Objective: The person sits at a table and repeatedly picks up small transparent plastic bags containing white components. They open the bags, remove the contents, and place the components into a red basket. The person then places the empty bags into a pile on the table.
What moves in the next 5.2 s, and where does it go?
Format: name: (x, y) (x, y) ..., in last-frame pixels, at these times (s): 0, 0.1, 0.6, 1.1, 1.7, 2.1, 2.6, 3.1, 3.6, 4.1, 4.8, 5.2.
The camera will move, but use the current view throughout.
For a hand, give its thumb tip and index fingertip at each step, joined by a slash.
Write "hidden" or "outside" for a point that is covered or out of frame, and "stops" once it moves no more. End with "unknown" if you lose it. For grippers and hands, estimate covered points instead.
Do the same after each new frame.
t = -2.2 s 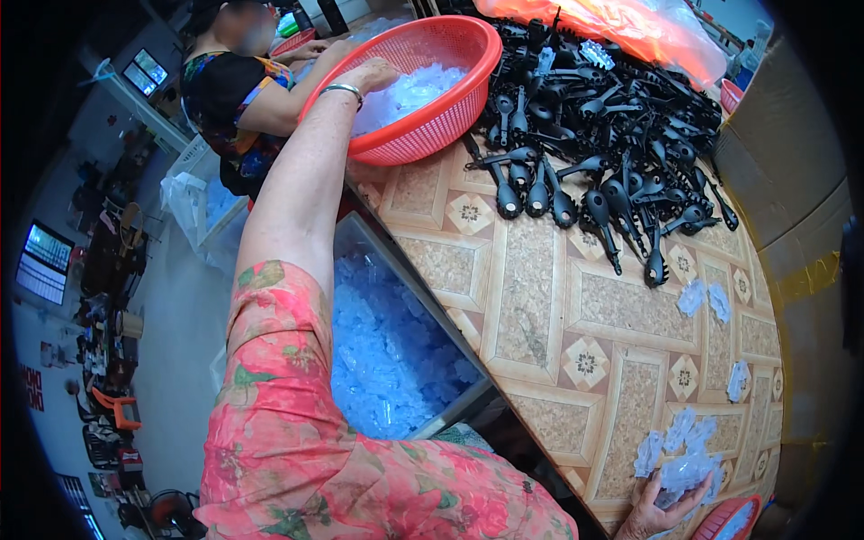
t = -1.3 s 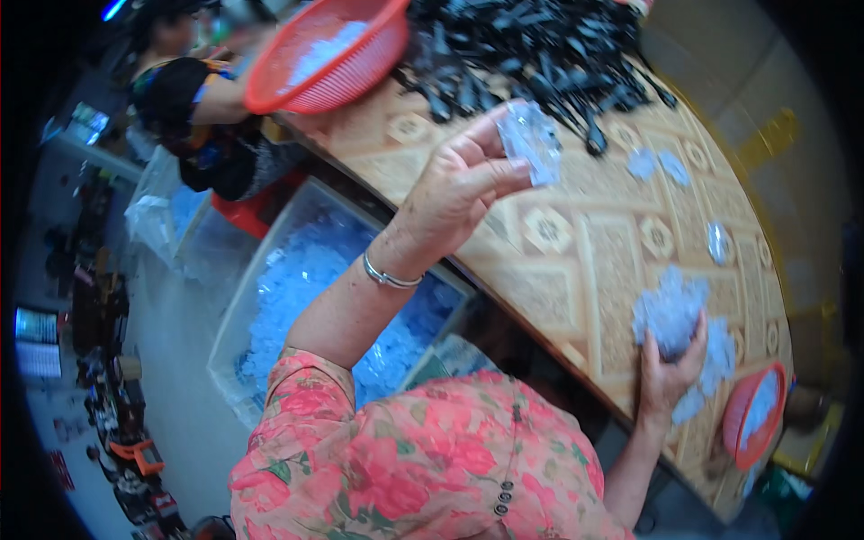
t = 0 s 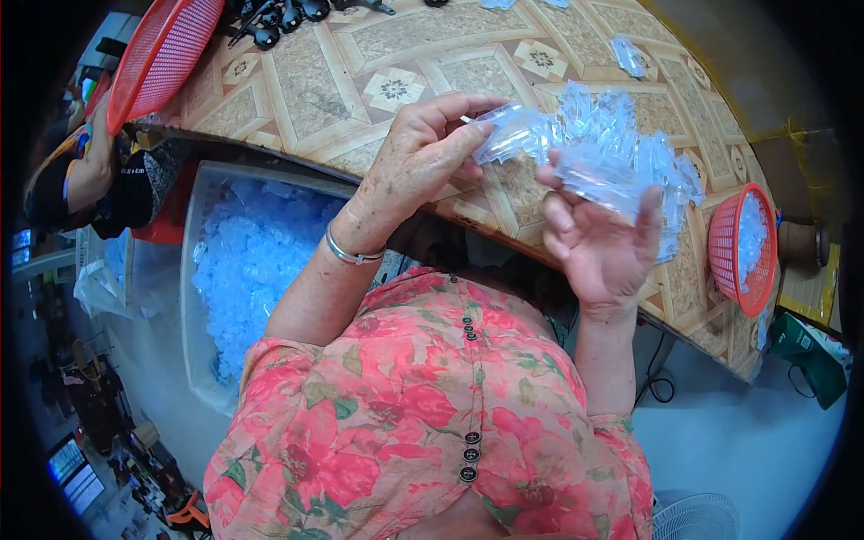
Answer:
bunch of clear plastic pieces: (513, 134) (506, 138) (519, 143) (514, 142) (492, 132) (485, 158) (482, 147) (494, 155) (529, 160) (534, 168) (525, 158) (456, 110)
stack of clear plastic pieces: (598, 182) (573, 182) (542, 190) (544, 193) (568, 172) (571, 173) (573, 177) (540, 188) (540, 171) (544, 173) (577, 158) (622, 172)
left hand: (489, 128)/(505, 109) (487, 128)/(505, 109) (487, 135)/(509, 120) (488, 150)/(502, 112) (491, 165)/(496, 124) (469, 134)/(497, 131) (449, 121)/(499, 116) (463, 129)/(515, 123) (494, 151)/(525, 113) (508, 167)/(538, 125) (503, 138)/(531, 129) (423, 81)/(467, 74)
right hand: (670, 184)/(557, 150) (640, 175)/(523, 164) (605, 170)/(488, 180) (607, 172)/(493, 179) (630, 172)/(524, 150) (632, 172)/(533, 147) (630, 169)/(534, 158) (597, 167)/(501, 176) (502, 207)/(566, 129) (501, 208)/(559, 136) (619, 156)/(582, 137) (668, 177)/(637, 153)

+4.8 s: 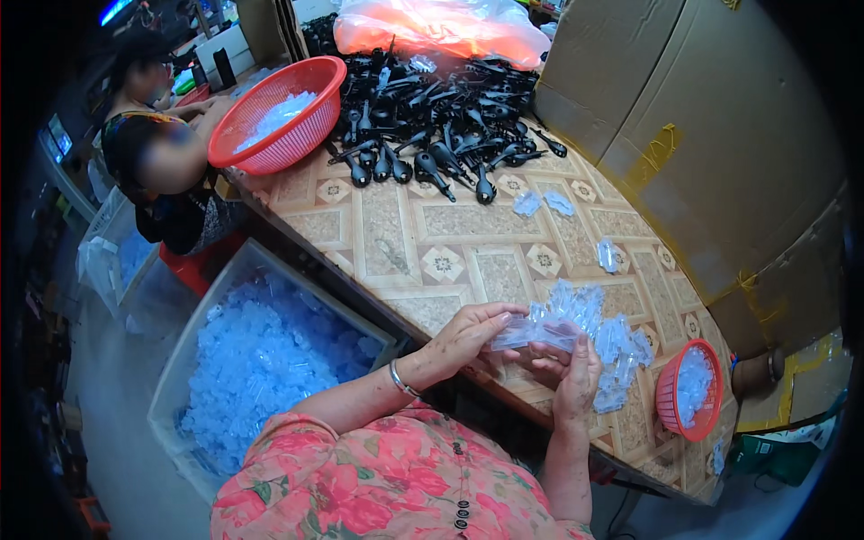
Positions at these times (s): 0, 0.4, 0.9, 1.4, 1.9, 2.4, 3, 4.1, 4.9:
bunch of clear plastic pieces: (520, 332) (483, 291) (473, 288) (481, 299) (485, 303) (489, 302) (495, 296) (505, 313) (505, 313)
stack of clear plastic pieces: (556, 335) (588, 345) (608, 332) hidden hidden hidden hidden hidden hidden
small clear plastic piece: (527, 204) (527, 204) (527, 204) (527, 204) (533, 209) (584, 266) hidden hidden hidden
small clear plastic piece: (559, 204) (559, 204) (559, 204) (559, 204) (545, 203) (604, 252) hidden hidden hidden
left hand: (510, 316)/(528, 311) (470, 266)/(496, 266) (457, 266)/(482, 264) (467, 280)/(492, 282) (479, 292)/(500, 288) (484, 290)/(506, 286) (477, 273)/(506, 268) (294, 153)/(237, 154) (308, 162)/(259, 158)
right hand: (585, 333)/(562, 320) (620, 346)/(601, 331) (628, 325)/(614, 316) (585, 266)/(590, 261) (532, 216)/(547, 195) (579, 275)/(591, 262) (588, 382)/(600, 371) (579, 400)/(586, 380) (593, 397)/(602, 375)

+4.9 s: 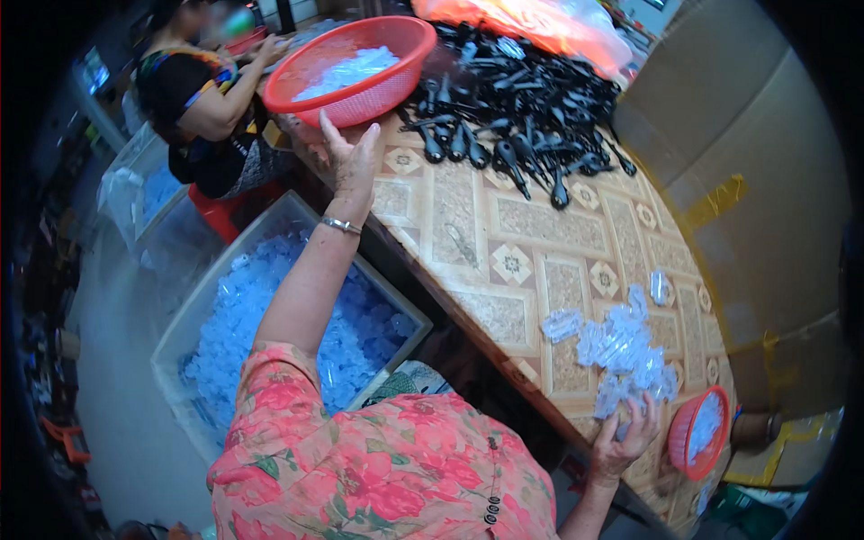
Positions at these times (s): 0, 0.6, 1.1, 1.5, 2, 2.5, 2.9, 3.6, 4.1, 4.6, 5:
bunch of clear plastic pieces: (562, 325) (562, 325) (563, 324) (566, 329) (566, 324) (581, 346) (584, 351) (573, 339) (583, 355) (590, 358) (583, 363)
flat clear plastic piece: hidden hidden hidden hidden hidden hidden hidden (611, 371) (621, 369) (596, 382) (584, 386)
left hand: (379, 123)/(321, 108) (536, 307)/(553, 257) (550, 340)/(573, 301) (552, 344)/(574, 313) (556, 337)/(577, 304) (579, 342)/(578, 329) (585, 323)/(588, 325) (566, 310)/(582, 324) (577, 327)/(589, 346) (592, 371)/(594, 348) (587, 378)/(595, 363)
right hand: (617, 417)/(631, 399) (615, 421)/(643, 405) (598, 424)/(635, 405) (584, 402)/(621, 379) (585, 397)/(613, 377) (603, 390)/(623, 376) (591, 387)/(619, 370) (600, 384)/(626, 370) (629, 381)/(636, 378) (590, 391)/(613, 374) (556, 415)/(605, 362)

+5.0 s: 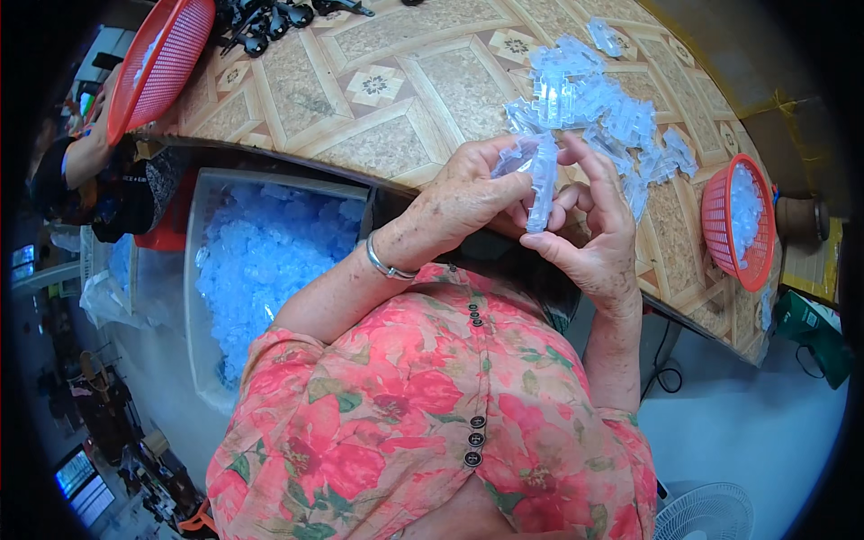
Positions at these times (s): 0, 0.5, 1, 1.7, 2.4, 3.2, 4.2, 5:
bunch of clear plastic pieces: (520, 158) (538, 167) (537, 166) (459, 116) (482, 128) (520, 138) (510, 147) (432, 124)
flat clear plastic piece: (543, 189) (564, 177) (562, 174) (514, 103) (484, 64) stops
flat clear plastic piece: hidden hidden hidden hidden hidden (538, 141) (575, 143) (472, 148)
left hand: (538, 176)/(551, 153) (526, 150)/(559, 144) (524, 151)/(552, 138) (429, 93)/(471, 94) (470, 115)/(487, 105) (494, 115)/(522, 97) (486, 139)/(516, 115) (419, 123)/(432, 104)
right hand: (520, 243)/(558, 146) (529, 217)/(586, 142) (529, 211)/(587, 135) (545, 110)/(535, 87) (570, 79)/(594, 53) (533, 175)/(554, 141) (620, 148)/(580, 115) (511, 137)/(492, 124)

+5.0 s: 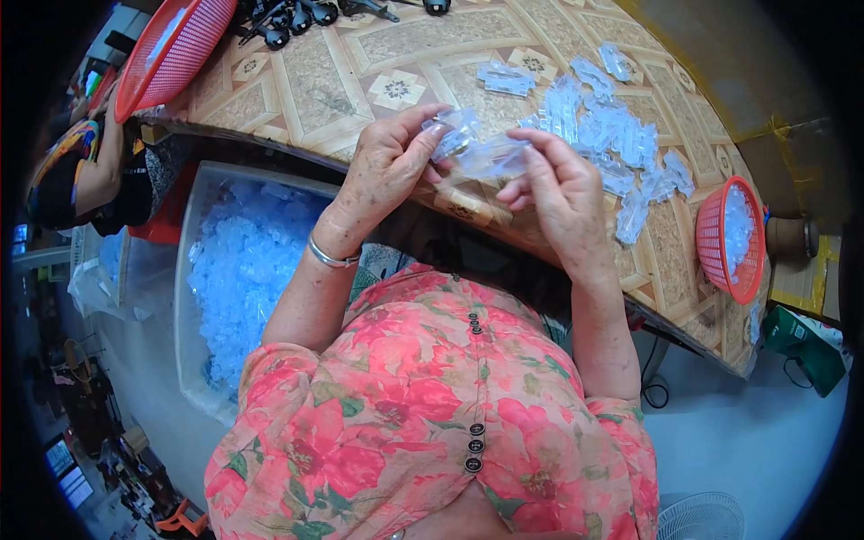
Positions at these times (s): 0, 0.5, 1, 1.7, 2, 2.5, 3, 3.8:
flat clear plastic piece: (505, 78) (507, 79) (495, 96) stops
flat clear plastic piece: (491, 158) (472, 155) stops
small bunch of clear plastic pieces: hidden hidden hidden hidden hidden (183, 30) (137, 28) (521, 27)
left hand: (439, 130)/(451, 113) (445, 114)/(442, 88) (439, 108)/(439, 87) (386, 90)/(373, 55) (170, 28)/(163, 16) (195, 29)/(186, 23) (126, 24)/(126, 27) (531, 35)/(540, 18)
right hand: (527, 150)/(509, 138) (523, 94)/(527, 61) (520, 113)/(516, 73) (595, 97)/(600, 79) (588, 96)/(591, 78) (596, 103)/(598, 85) (591, 100)/(595, 82) (544, 79)/(564, 30)

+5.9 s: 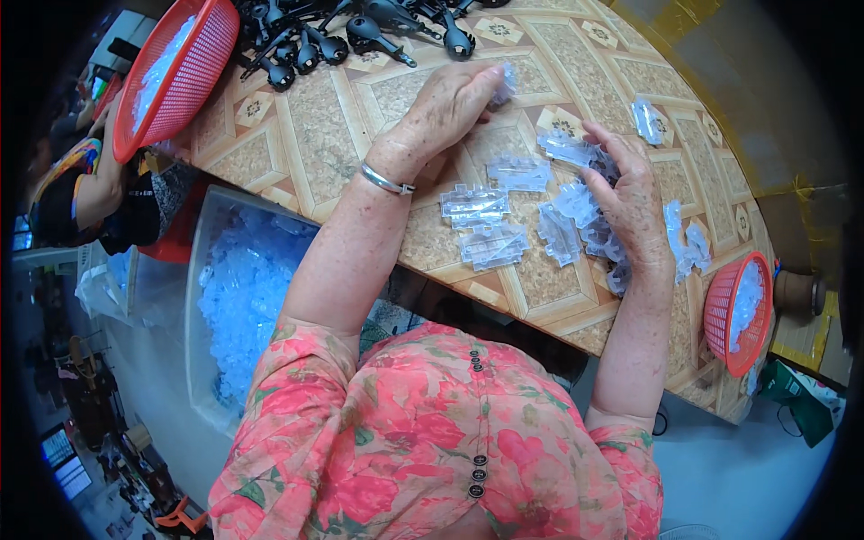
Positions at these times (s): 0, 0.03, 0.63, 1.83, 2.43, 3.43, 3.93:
small bunch of clear plastic pieces: (502, 85) (499, 86) (495, 105) (536, 118) (537, 121) (536, 111) (535, 71)
flat clear plastic piece: (567, 147) (567, 147) (567, 147) (548, 150) (543, 153) (545, 155) (597, 111)
left hand: (506, 79)/(509, 80) (498, 73)/(504, 81) (488, 81)/(507, 65) (524, 121)/(522, 89) (517, 101)/(520, 87) (520, 120)/(524, 95) (526, 78)/(509, 80)
right hand: (587, 174)/(587, 124) (587, 174)/(587, 124) (584, 171)/(584, 129) (574, 172)/(577, 136) (570, 173)/(572, 137) (563, 174)/(571, 139) (590, 133)/(617, 109)

